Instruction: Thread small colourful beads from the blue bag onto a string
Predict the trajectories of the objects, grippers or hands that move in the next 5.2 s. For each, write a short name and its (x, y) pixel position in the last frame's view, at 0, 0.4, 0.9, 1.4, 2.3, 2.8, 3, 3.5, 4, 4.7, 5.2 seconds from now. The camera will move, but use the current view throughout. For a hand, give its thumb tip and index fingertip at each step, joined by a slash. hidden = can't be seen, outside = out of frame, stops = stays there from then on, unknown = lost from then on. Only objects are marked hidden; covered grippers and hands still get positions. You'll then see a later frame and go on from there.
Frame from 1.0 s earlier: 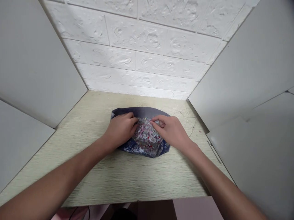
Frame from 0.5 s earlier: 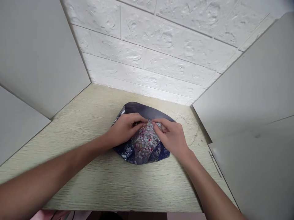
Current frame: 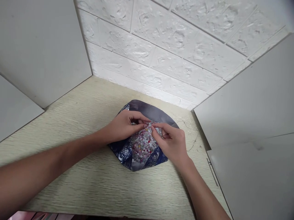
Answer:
thin pale beading string: (151, 125) (151, 126) (151, 127) (151, 127) (150, 128) (150, 127) (150, 128) (150, 128) (146, 115) (151, 123) (153, 126)
left hand: (147, 125)/(151, 124) (148, 126)/(150, 124) (149, 127)/(148, 127) (148, 127)/(149, 127) (148, 128)/(150, 128) (148, 129)/(149, 126) (149, 128)/(146, 130) (151, 129)/(144, 131) (136, 106)/(133, 108) (147, 129)/(146, 130) (145, 128)/(146, 127)
right hand: (154, 129)/(153, 129) (154, 130)/(152, 129) (154, 130)/(153, 131) (153, 131)/(152, 131) (153, 131)/(152, 132) (153, 131)/(150, 131) (153, 131)/(150, 131) (153, 132)/(150, 131) (155, 132)/(155, 131) (152, 136)/(153, 119) (155, 130)/(154, 132)

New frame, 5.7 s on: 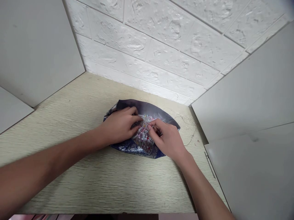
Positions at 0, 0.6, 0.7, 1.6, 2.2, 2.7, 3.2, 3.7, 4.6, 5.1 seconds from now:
thin pale beading string: (148, 125) (152, 119) (152, 120) (152, 126) (152, 127) (152, 126) (151, 126) (149, 127) (147, 129) (145, 115)
left hand: (139, 126)/(141, 123) (143, 124)/(146, 124) (144, 124)/(147, 124) (145, 127)/(147, 126) (146, 128)/(147, 127) (146, 128)/(147, 127) (146, 128)/(147, 127) (145, 130)/(147, 130) (146, 132)/(143, 135) (137, 100)/(136, 107)
right hand: (150, 128)/(149, 129) (156, 124)/(152, 123) (155, 124)/(153, 124) (154, 129)/(157, 134) (154, 130)/(157, 133) (154, 130)/(157, 134) (153, 130)/(157, 135) (151, 130)/(153, 134) (149, 132)/(149, 135) (152, 129)/(154, 132)

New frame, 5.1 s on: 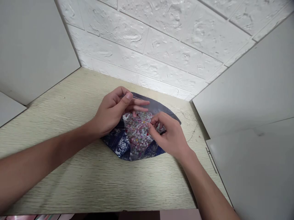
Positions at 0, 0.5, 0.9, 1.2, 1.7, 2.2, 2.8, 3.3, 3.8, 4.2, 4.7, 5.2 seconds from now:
thin pale beading string: (144, 111) (135, 106) (137, 103) (150, 102) (158, 115) (147, 119) (150, 120) (151, 123) (150, 124) (150, 124) (150, 124) (147, 124)
left hand: (135, 94)/(133, 103) (120, 87)/(116, 84) (117, 85)/(113, 82) (126, 93)/(125, 91) (143, 119)/(144, 119) (143, 123)/(147, 124) (145, 123)/(147, 124) (144, 124)/(146, 126) (144, 125)/(146, 126) stops
right hand: (151, 126)/(153, 128) (153, 132)/(155, 134) (162, 132)/(163, 134) (167, 120)/(162, 118) (165, 128)/(168, 118) (147, 130)/(145, 118) (154, 124)/(151, 124) (155, 126)/(153, 128) (154, 126)/(152, 129) (155, 126)/(154, 129) (155, 126)/(153, 129) (151, 128)/(147, 129)

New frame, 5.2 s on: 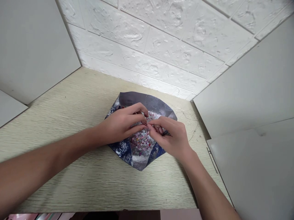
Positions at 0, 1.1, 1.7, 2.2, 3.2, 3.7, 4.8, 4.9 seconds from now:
thin pale beading string: (147, 123) (149, 122) (137, 105) (152, 107) (148, 102) (149, 118) (148, 114) (152, 112)
left hand: (144, 126)/(146, 127) (144, 125)/(138, 130) (109, 82)/(116, 90) (127, 91)/(140, 96) (118, 86)/(122, 90) (147, 128)/(147, 127) (130, 100)/(127, 111) (129, 98)/(127, 109)
right hand: (151, 127)/(148, 128) (152, 124)/(151, 128) (156, 122)/(155, 119) (170, 115)/(163, 113) (170, 119)/(164, 125) (150, 132)/(153, 107) (166, 119)/(160, 122) (169, 121)/(164, 127)

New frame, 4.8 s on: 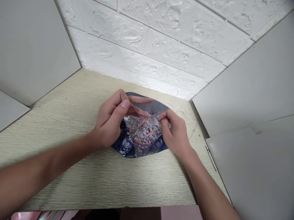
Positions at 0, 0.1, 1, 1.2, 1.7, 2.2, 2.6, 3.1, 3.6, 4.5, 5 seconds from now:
thin pale beading string: (148, 114) (152, 112) (151, 120) (153, 118) (155, 117) (156, 112) (156, 114) (159, 112) (151, 130) (162, 114) (159, 115)
left hand: (130, 101)/(128, 112) (130, 99)/(127, 110) (144, 117)/(141, 122) (143, 116)/(139, 121) (140, 128)/(140, 120) (142, 118)/(144, 117) (144, 116)/(146, 115) (137, 113)/(144, 113) (135, 121)/(139, 127) (143, 135)/(149, 129) (147, 132)/(148, 135)
right hand: (165, 119)/(159, 122) (168, 120)/(164, 127) (156, 121)/(153, 125) (156, 120)/(151, 123) (157, 118)/(153, 124) (160, 117)/(154, 117) (159, 117)/(154, 119) (161, 116)/(158, 119) (154, 138)/(156, 148) (162, 117)/(163, 125) (161, 118)/(160, 124)

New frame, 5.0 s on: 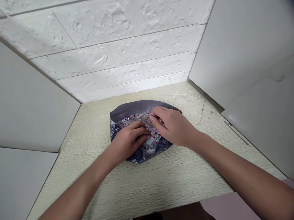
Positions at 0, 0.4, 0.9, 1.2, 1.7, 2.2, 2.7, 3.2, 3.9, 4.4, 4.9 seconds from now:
thin pale beading string: (150, 116) (147, 114) (145, 120) (145, 120) (145, 121) (146, 121) (145, 125) (144, 127) (130, 110) (144, 123) (145, 124)
left hand: (149, 136)/(152, 137) (145, 127)/(144, 124) (144, 126)/(143, 122) (143, 125)/(144, 122) (142, 125)/(144, 123) (143, 125)/(144, 122) (147, 129)/(147, 118) (148, 129)/(146, 125) (107, 112)/(105, 114) (143, 130)/(146, 130) (140, 128)/(144, 127)
right hand: (153, 118)/(156, 123) (152, 118)/(147, 119) (149, 123)/(147, 124) (148, 123)/(147, 125) (148, 124)/(147, 125) (150, 123)/(149, 125) (148, 127)/(152, 130) (147, 127)/(149, 126) (157, 117)/(156, 117) (152, 134)/(137, 120) (147, 126)/(148, 128)

